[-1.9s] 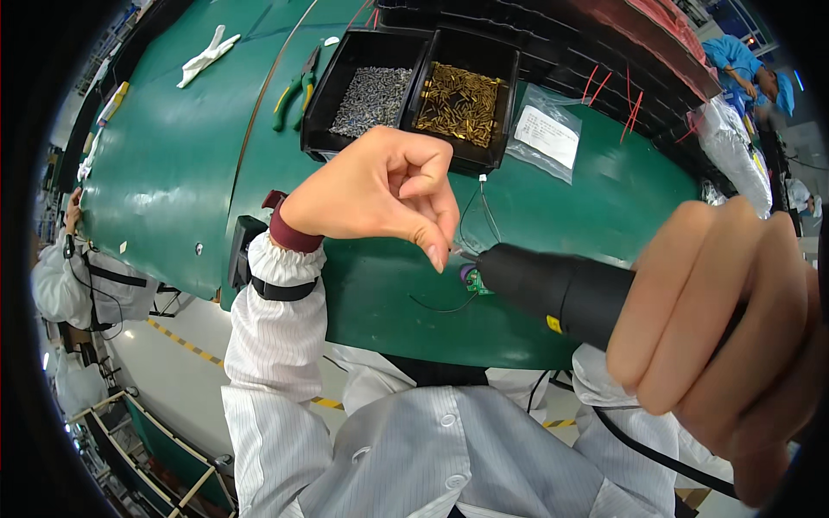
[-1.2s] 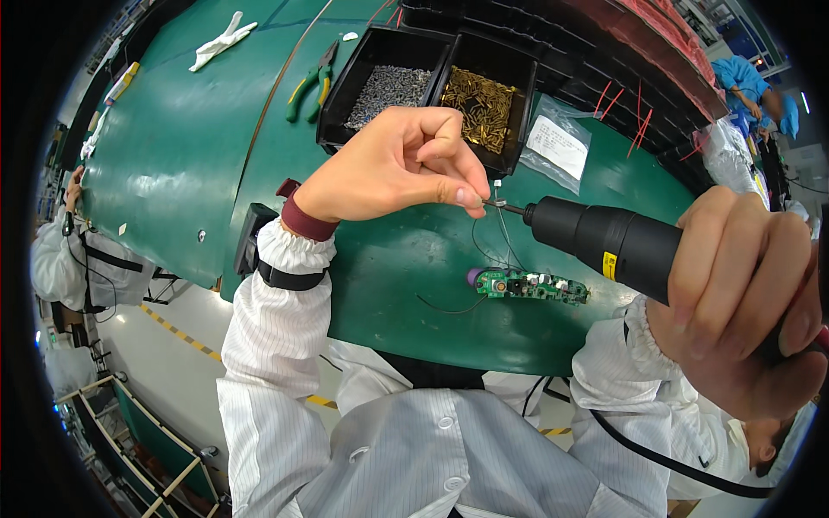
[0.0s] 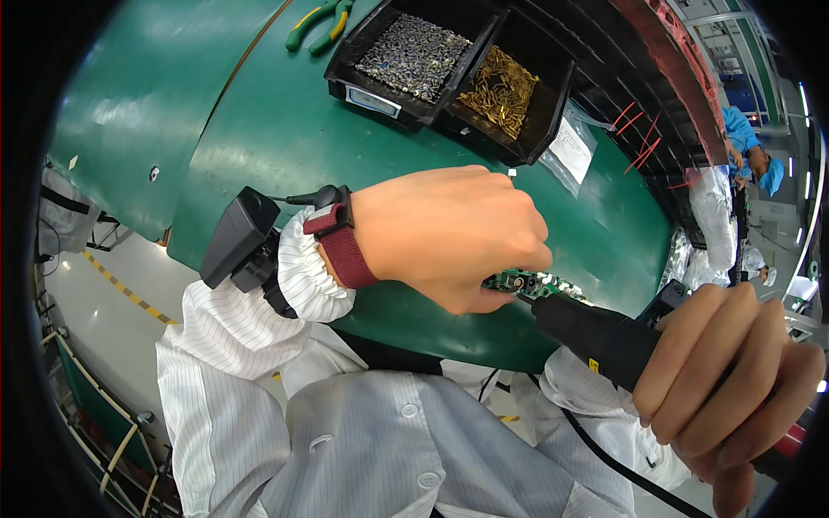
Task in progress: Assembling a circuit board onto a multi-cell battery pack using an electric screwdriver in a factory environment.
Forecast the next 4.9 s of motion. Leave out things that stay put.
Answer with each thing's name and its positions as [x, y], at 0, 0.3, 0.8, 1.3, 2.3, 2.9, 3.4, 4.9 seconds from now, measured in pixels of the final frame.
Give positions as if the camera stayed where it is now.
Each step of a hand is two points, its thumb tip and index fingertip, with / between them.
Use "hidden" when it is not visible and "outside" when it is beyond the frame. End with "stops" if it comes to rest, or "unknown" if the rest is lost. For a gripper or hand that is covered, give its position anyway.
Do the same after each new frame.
black and red electric screwdriver: [635, 356] [622, 355] [605, 359] [618, 358] [632, 330] [704, 353] [614, 283] [611, 275]
left hand: [490, 289]/[494, 256] [490, 288]/[492, 256] [488, 281]/[484, 253] [490, 283]/[491, 251] [497, 283]/[491, 254] [499, 285]/[492, 253] [534, 127]/[487, 127] [514, 287]/[533, 263]
right hand: [729, 493]/[738, 439] [728, 506]/[741, 450] outside/[734, 464] unknown

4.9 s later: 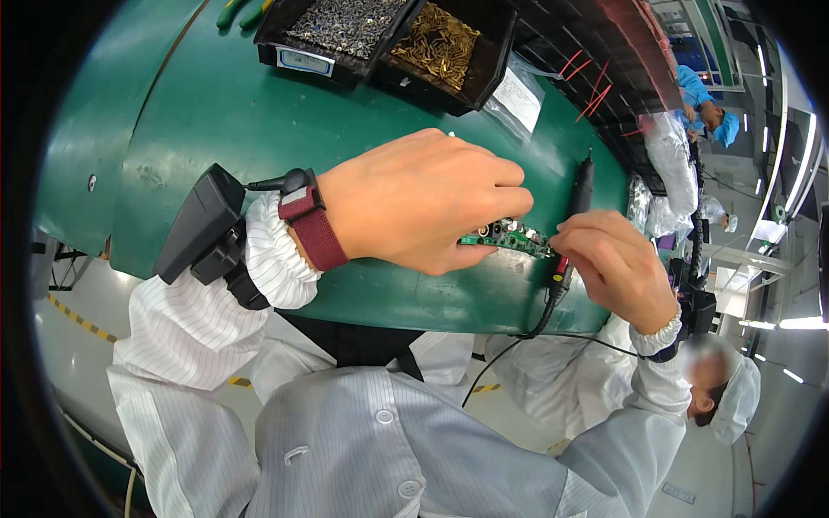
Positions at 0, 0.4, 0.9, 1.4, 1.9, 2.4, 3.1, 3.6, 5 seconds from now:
purple battery pack with green board: [505, 237] [507, 238] [507, 239] [507, 240] [512, 238] [501, 240] [501, 240] [501, 240] [473, 224]
left hand: [476, 241]/[493, 212] [476, 246]/[491, 216] [475, 246]/[490, 216] [474, 244]/[489, 217] [481, 244]/[498, 213] [445, 22]/[448, 14] [281, 146]/[281, 136] [394, 21]/outside [457, 235]/[476, 185]
right hand: [575, 256]/[565, 239] [574, 261]/[566, 246] [573, 266]/[569, 251] [571, 257]/[570, 255] [571, 253]/[581, 244] [594, 214]/[582, 188] outside unknown

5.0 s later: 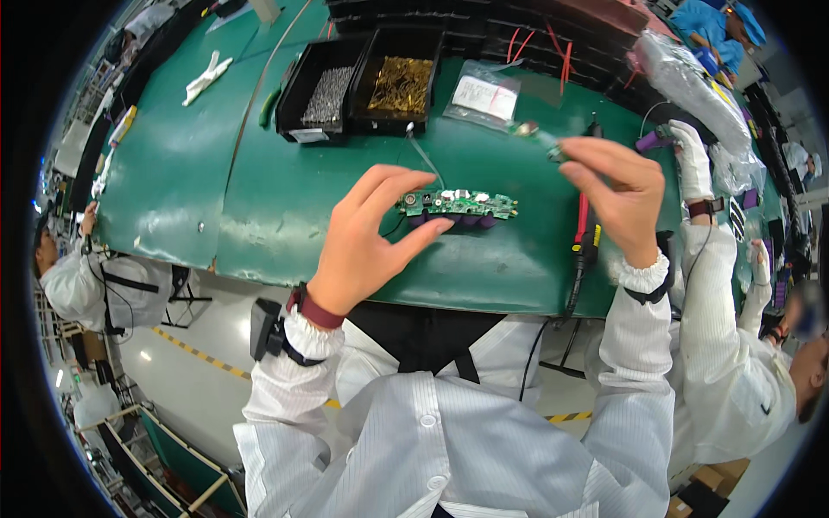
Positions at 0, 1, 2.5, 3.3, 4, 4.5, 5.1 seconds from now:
purple battery pack with green board: [456, 208] [462, 202] [477, 212] [463, 205] [460, 191] [466, 202] [464, 208]
green circuit board with red wire: [544, 142] [483, 172] [484, 197] [473, 189] [470, 163] [476, 185] [478, 194]
left hand: [436, 218]/[424, 173] [437, 202]/[431, 158] [441, 215]/[439, 195] [435, 205]/[429, 183] [426, 174]/[417, 150] [428, 200]/[425, 185] [435, 211]/[436, 197]
right hand: [566, 168]/[565, 147] [522, 181]/[514, 166] [573, 205]/[566, 175] [513, 206]/[508, 186] [507, 173]/[502, 156] [517, 201]/[515, 185] [521, 222]/[516, 209]

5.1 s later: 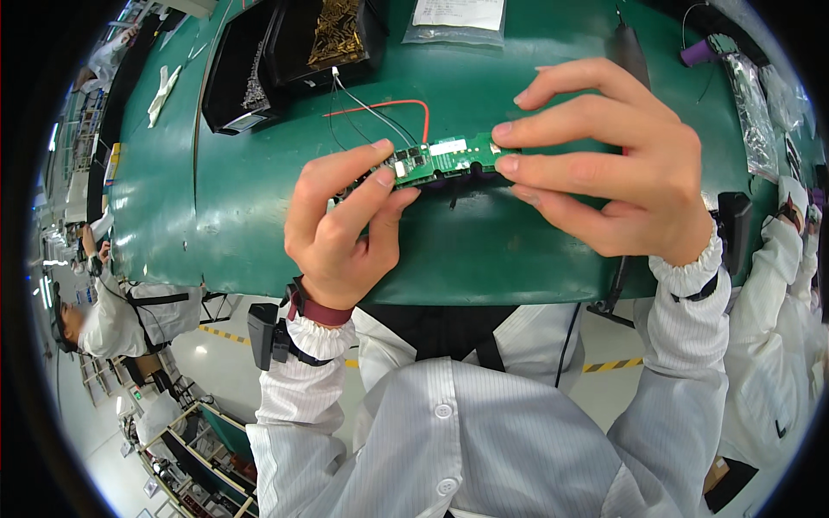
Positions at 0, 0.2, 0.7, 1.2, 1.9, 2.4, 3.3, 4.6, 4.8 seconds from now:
black and red electric screwdriver: [628, 71] [628, 71] [628, 71] [628, 71] [625, 145] hidden hidden hidden hidden
purple battery pack with green board: [438, 177] [439, 173] [477, 179] [465, 181] [435, 193] stops
green circuit board with red wire: [453, 154] [452, 151] [478, 157] [476, 155] [448, 172] stops
left hand: [408, 183]/[389, 171] [410, 179]/[393, 167] [444, 199]/[433, 183] [440, 200]/[425, 194] [321, 33]/[316, 25] [275, 82]/[278, 65] [333, 86]/[350, 59] [288, 80]/[342, 50] [290, 78]/[352, 45]
right hand: [536, 183]/[521, 169] [534, 178]/[525, 168] [565, 185]/[527, 167] [617, 164]/[564, 139] [623, 150]/[610, 126] unknown

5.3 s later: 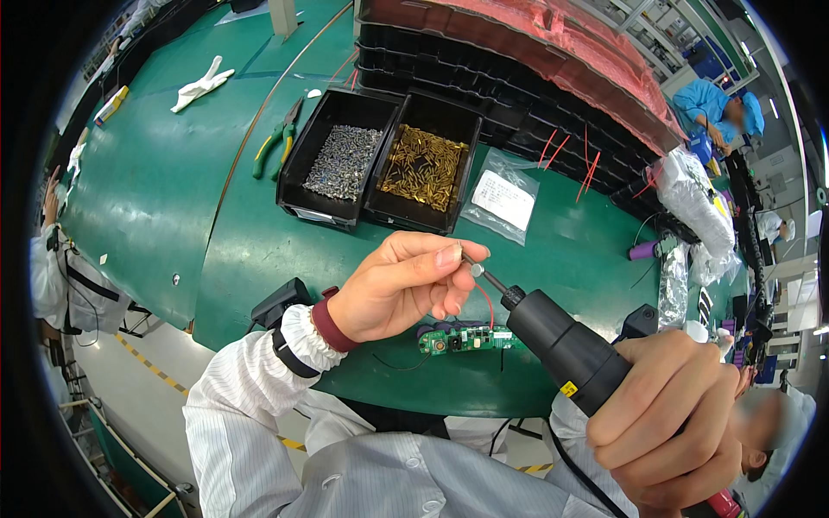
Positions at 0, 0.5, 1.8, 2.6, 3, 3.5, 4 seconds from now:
black and red electric screwdriver: [600, 376] [592, 380] [636, 369] [626, 359] [627, 361] [623, 361] [655, 379]
small silver screw: [464, 255] [465, 246] hidden hidden hidden hidden [489, 319]
left hand: [439, 251]/[482, 251] [450, 253]/[483, 251] [476, 310]/[481, 297] [473, 336]/[485, 330] [473, 341]/[485, 332] [476, 351]/[480, 336] [477, 332]/[492, 310]
right hand: outside/[642, 490] outside/[631, 499] [680, 439]/[710, 423] [654, 372]/[670, 393] [713, 301]/[700, 328] [716, 306]/[704, 330] [715, 325]/[709, 338]

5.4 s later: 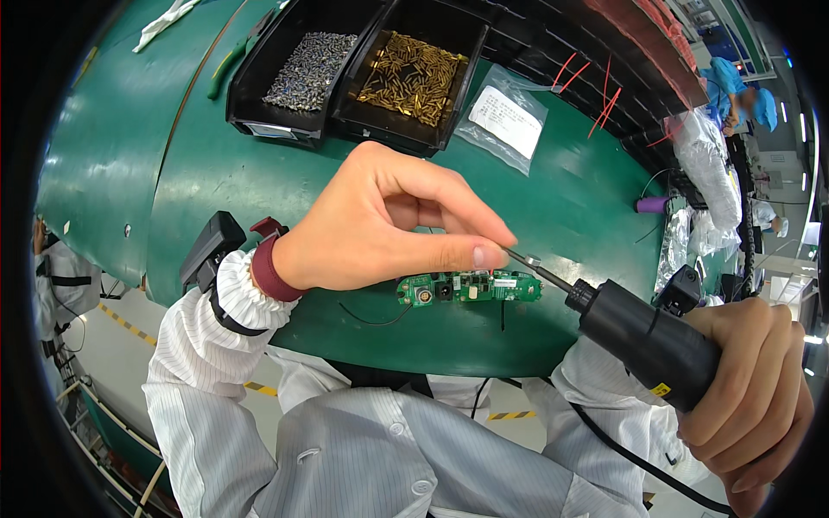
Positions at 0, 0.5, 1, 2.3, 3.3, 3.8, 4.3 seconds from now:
black and red electric screwdriver: [674, 360] [673, 340] [672, 339] [575, 363] [767, 368] hidden hidden
left hand: [481, 263]/[499, 238] [474, 254]/[491, 238] [468, 258]/[488, 236] [454, 293]/[457, 267] [338, 50]/[334, 37] [322, 65]/[327, 54] [316, 53]/[325, 43]
right hand: [763, 309]/[756, 317] [754, 302]/[748, 304] [745, 290]/[739, 291] [692, 469]/[685, 471] unknown

